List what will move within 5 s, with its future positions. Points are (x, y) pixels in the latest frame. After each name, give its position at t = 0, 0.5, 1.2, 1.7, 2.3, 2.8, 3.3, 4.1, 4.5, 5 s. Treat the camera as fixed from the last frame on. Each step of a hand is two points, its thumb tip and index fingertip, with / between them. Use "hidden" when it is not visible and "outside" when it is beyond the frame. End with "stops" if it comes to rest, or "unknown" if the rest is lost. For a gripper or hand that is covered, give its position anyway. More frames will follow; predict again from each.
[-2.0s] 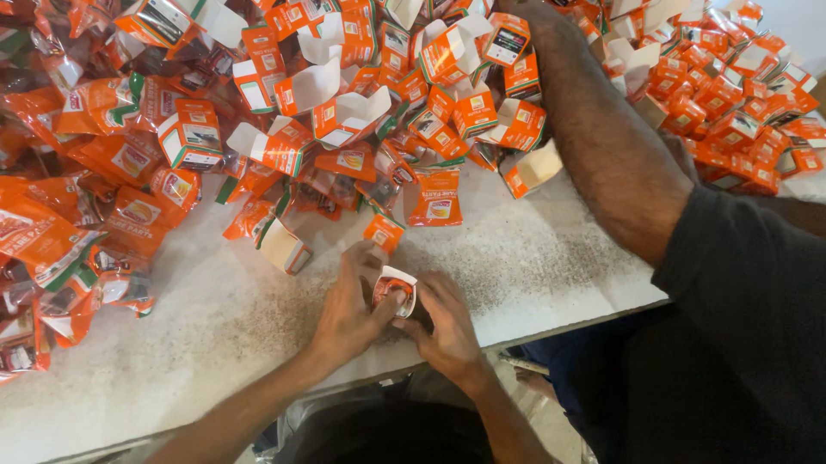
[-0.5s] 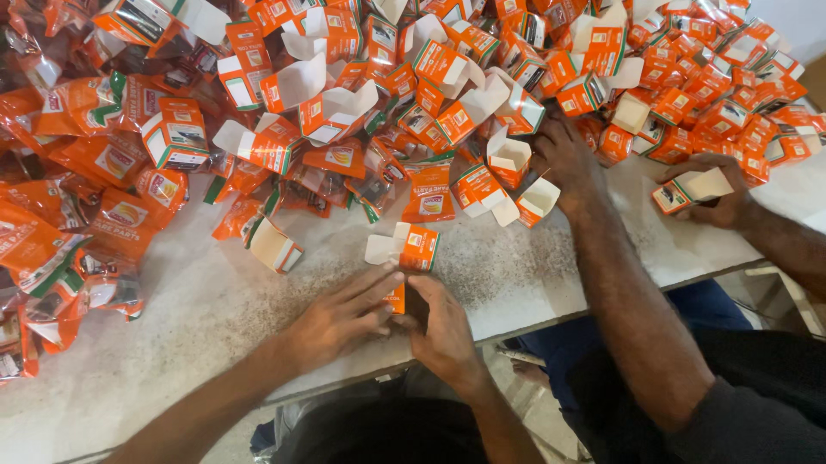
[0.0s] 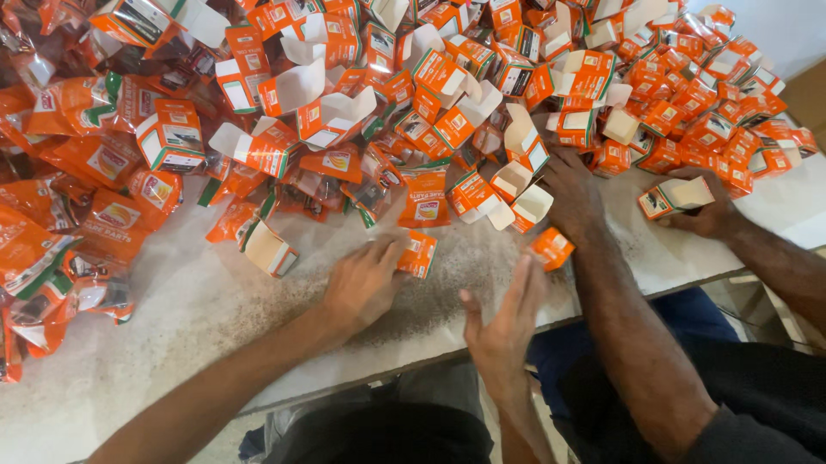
small orange carton: (551, 249) (599, 231) stops
small orange carton: (414, 253) (444, 278) (405, 294) (401, 292) (397, 287) (401, 288) (400, 297) (517, 255) (559, 243) (559, 243)
small orange carton: (478, 198) (478, 198) (478, 198) (478, 198) (478, 198) (478, 198) (478, 198) (478, 198) (483, 233) (412, 278)
orange and clear plastic pouch: (425, 197) (427, 190) (409, 327) (403, 301) (395, 288) hidden hidden hidden hidden hidden
orange and clear plastic pouch: (369, 195) (369, 195) (369, 195) (369, 195) (369, 195) (369, 195) (369, 195) (369, 195) (369, 195) (384, 204)
left hand: (404, 287)/(403, 250) (410, 218)/(443, 196) (376, 334)/(381, 323) (394, 315)/(406, 289) (402, 286)/(389, 264) (389, 278)/(396, 279) (394, 319)/(404, 292) (431, 254)/(449, 218) (464, 248)/(458, 227) (375, 226)/(388, 194)
right hand: (463, 292)/(522, 259) (431, 299)/(471, 266) (410, 317)/(419, 279) (408, 319)/(415, 279) (402, 315)/(417, 279) (410, 312)/(407, 276) (410, 310)/(426, 288) (495, 268)/(531, 233) (444, 281)/(486, 241) (404, 309)/(433, 268)

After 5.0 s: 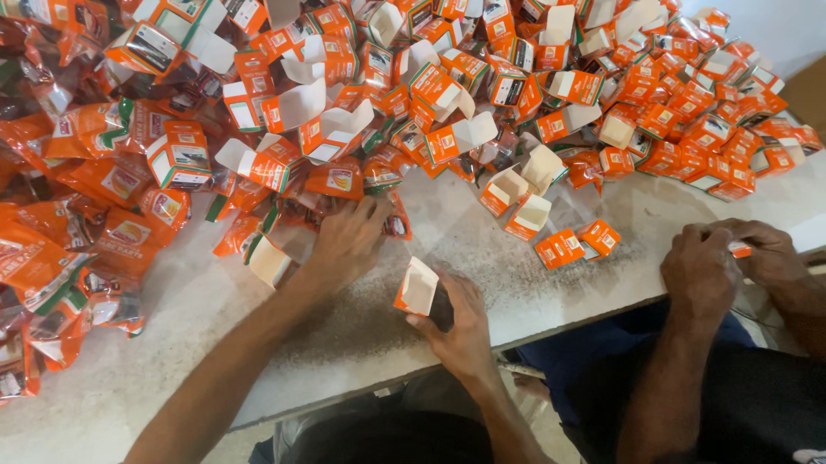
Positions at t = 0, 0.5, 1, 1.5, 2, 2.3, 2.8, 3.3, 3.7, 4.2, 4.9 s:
small orange carton: (416, 287) (426, 286) (425, 291) (420, 290) (416, 291) (425, 299) (425, 301) (470, 270) (519, 236) stops
small orange carton: (268, 262) (268, 262) (268, 262) (268, 262) (268, 262) (268, 262) (268, 262) (269, 262) (383, 284) (403, 291) (408, 289)
orange and clear plastic pouch: (386, 217) (421, 314) (425, 298) (418, 295) hidden hidden hidden hidden hidden hidden hidden
orange and clear plastic pouch: hidden hidden hidden hidden hidden hidden hidden hidden (306, 210) (314, 201) (412, 318)
left hand: (379, 237)/(390, 206) (405, 318)/(415, 300) (415, 302)/(424, 286) (419, 290)/(417, 279) (411, 284)/(414, 285) (412, 302)/(426, 284) (412, 321)/(417, 308) (332, 305)/(331, 284) (379, 324)/(370, 291) (324, 216)/(340, 180) (387, 336)/(395, 320)
right hand: (409, 318)/(436, 277) (425, 319)/(425, 285) (413, 323)/(424, 286) (413, 319)/(434, 282) (414, 318)/(421, 287) (415, 317)/(431, 290) (414, 317)/(446, 296) (450, 287)/(490, 251) (373, 319)/(400, 266) (396, 320)/(417, 277) (411, 317)/(416, 282)

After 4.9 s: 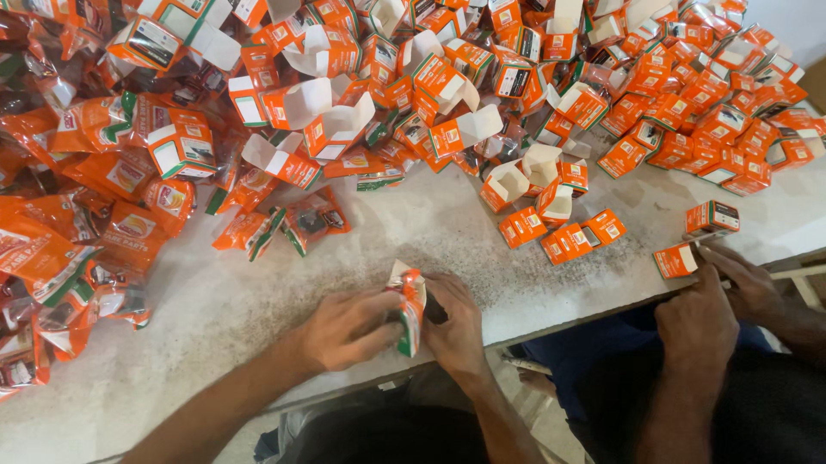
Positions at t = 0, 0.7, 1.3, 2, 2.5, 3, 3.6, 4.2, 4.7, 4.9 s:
small orange carton: (408, 284) (407, 287) (403, 290) (408, 295) (413, 285) (492, 223) stops
small orange carton: (288, 164) (288, 164) (288, 164) (288, 164) (288, 164) (269, 141) (382, 300) (396, 286) (388, 292) (399, 296)
orange and clear plastic pouch: (409, 313) (407, 295) (402, 295) hidden hidden hidden hidden hidden hidden hidden
orange and clear plastic pouch: (315, 218) (315, 218) (315, 218) (315, 218) (315, 218) (315, 218) (311, 216) (393, 308) (376, 287) (396, 317)
left hand: (385, 331)/(392, 315) (402, 294)/(388, 257) (387, 281)/(400, 280) (400, 314)/(404, 299) (375, 315)/(388, 293) (290, 175)/(281, 135) (312, 227)/(322, 200) (373, 321)/(383, 304) (360, 305)/(367, 270) (370, 332)/(390, 301)
right hand: (411, 312)/(416, 277) (401, 320)/(421, 281) (404, 316)/(407, 286) (402, 313)/(433, 293) (415, 307)/(422, 269) (413, 307)/(438, 272) (386, 323)/(404, 273) (392, 327)/(402, 288) (381, 327)/(404, 295) (393, 320)/(401, 288)

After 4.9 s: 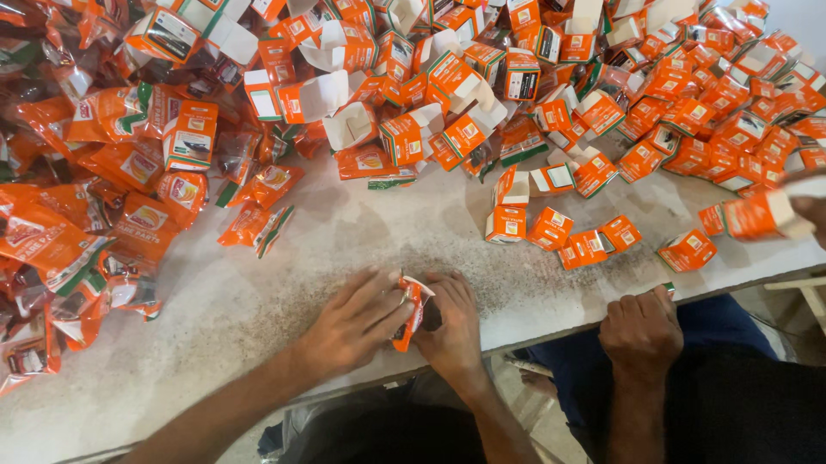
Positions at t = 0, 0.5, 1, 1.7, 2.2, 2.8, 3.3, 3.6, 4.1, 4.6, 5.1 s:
small orange carton: (414, 295) (410, 289) (408, 293) (410, 300) (398, 292) (402, 291) (410, 303) (407, 298) (406, 296) (552, 240) (563, 237)
small orange carton: (511, 187) (511, 187) (511, 187) (511, 187) (511, 187) (511, 187) (511, 187) (511, 187) (511, 187) (506, 184) (487, 268)
orange and clear plastic pouch: (408, 316) (408, 294) (401, 292) (407, 302) (398, 295) hidden hidden hidden hidden hidden hidden
left hand: (381, 330)/(403, 299) (399, 304)/(403, 291) (407, 297)/(401, 282) (408, 300)/(394, 289) (409, 288)/(403, 285) (401, 285)/(404, 284) (401, 325)/(413, 300) (398, 315)/(404, 304) (399, 331)/(408, 310) (503, 241)/(512, 208) (474, 265)/(485, 251)
right hand: (404, 319)/(413, 287) (393, 325)/(413, 280) (392, 328)/(414, 290) (392, 326)/(411, 286) (402, 321)/(418, 287) (407, 313)/(420, 280) (411, 318)/(434, 290) (404, 318)/(433, 294) (414, 321)/(420, 276) (512, 258)/(529, 223) (481, 277)/(505, 238)

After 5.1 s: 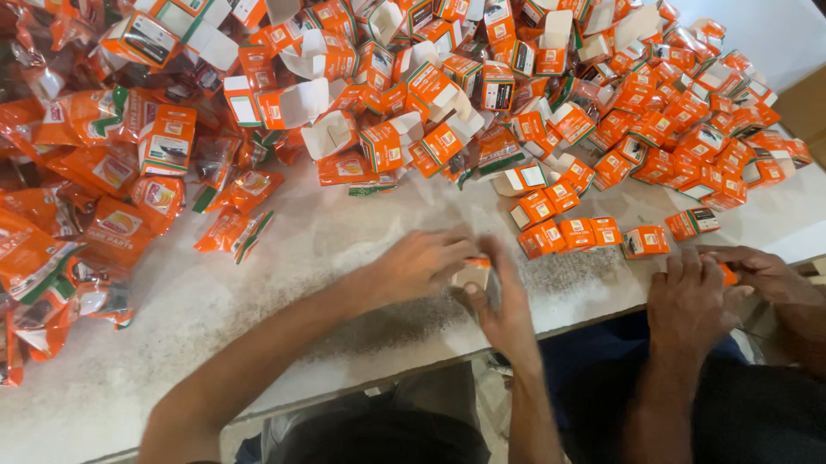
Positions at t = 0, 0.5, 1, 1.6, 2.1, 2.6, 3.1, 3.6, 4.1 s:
small orange carton: (471, 273) (401, 293) (391, 300) (395, 278) (391, 281) (390, 281) (379, 285) (388, 297) (393, 297)
orange and clear plastic pouch: (348, 171) (358, 194) (347, 255) (390, 308) (387, 294) (385, 288) (373, 291) hidden hidden
left hand: (458, 270)/(469, 257) (347, 218)/(349, 191) (342, 271)/(353, 244) (376, 323)/(390, 288) (384, 303)/(387, 283) (382, 282)/(381, 277) (353, 285)/(381, 281) (370, 295)/(389, 279) (382, 319)/(385, 305)
right hand: (465, 282)/(488, 244) (398, 316)/(411, 270) (386, 329)/(401, 286) (395, 317)/(394, 284) (385, 324)/(392, 287) (387, 317)/(413, 274) (383, 319)/(389, 286) (385, 317)/(397, 289) (393, 316)/(415, 292)

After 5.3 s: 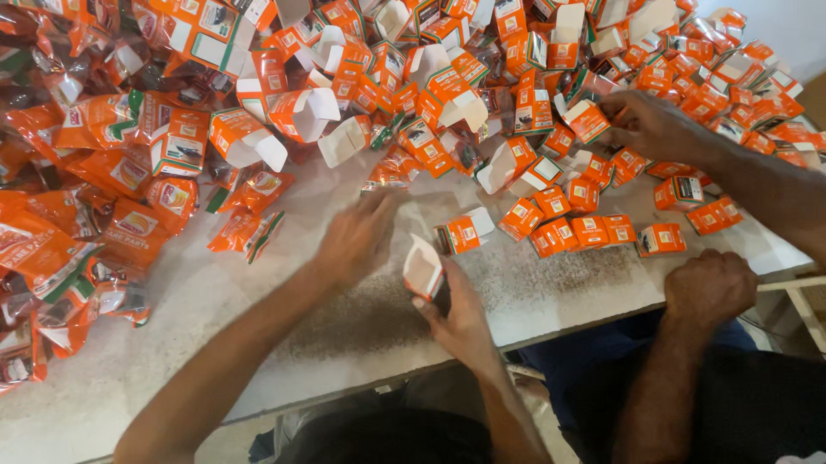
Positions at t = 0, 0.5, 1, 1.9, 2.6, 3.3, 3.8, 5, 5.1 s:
small orange carton: (423, 269) (410, 290) (416, 286) (407, 282) (411, 292) (417, 298) (434, 289) (536, 262) (536, 262)
small orange carton: (462, 233) (462, 233) (462, 233) (462, 233) (462, 233) (462, 233) (462, 233) (368, 300) (373, 305)
orange and clear plastic pouch: (388, 178) (380, 228) (411, 309) (407, 289) hidden hidden hidden hidden hidden
orange and clear plastic pouch: (245, 233) (245, 233) (245, 233) (245, 233) (245, 233) (245, 233) (245, 233) (314, 267) (341, 269)
left hand: (391, 230)/(405, 203) (369, 255)/(377, 241) (397, 310)/(403, 296) (405, 277)/(396, 270) (405, 288)/(409, 278) (403, 321)/(412, 302) (403, 297)/(416, 270) (308, 288)/(315, 258) (327, 298)/(333, 263)
right hand: (416, 300)/(436, 255) (404, 321)/(418, 284) (411, 322)/(414, 288) (402, 316)/(424, 273) (403, 318)/(416, 290) (409, 315)/(437, 289) (437, 303)/(454, 264) (382, 324)/(395, 283) (379, 332)/(395, 291)

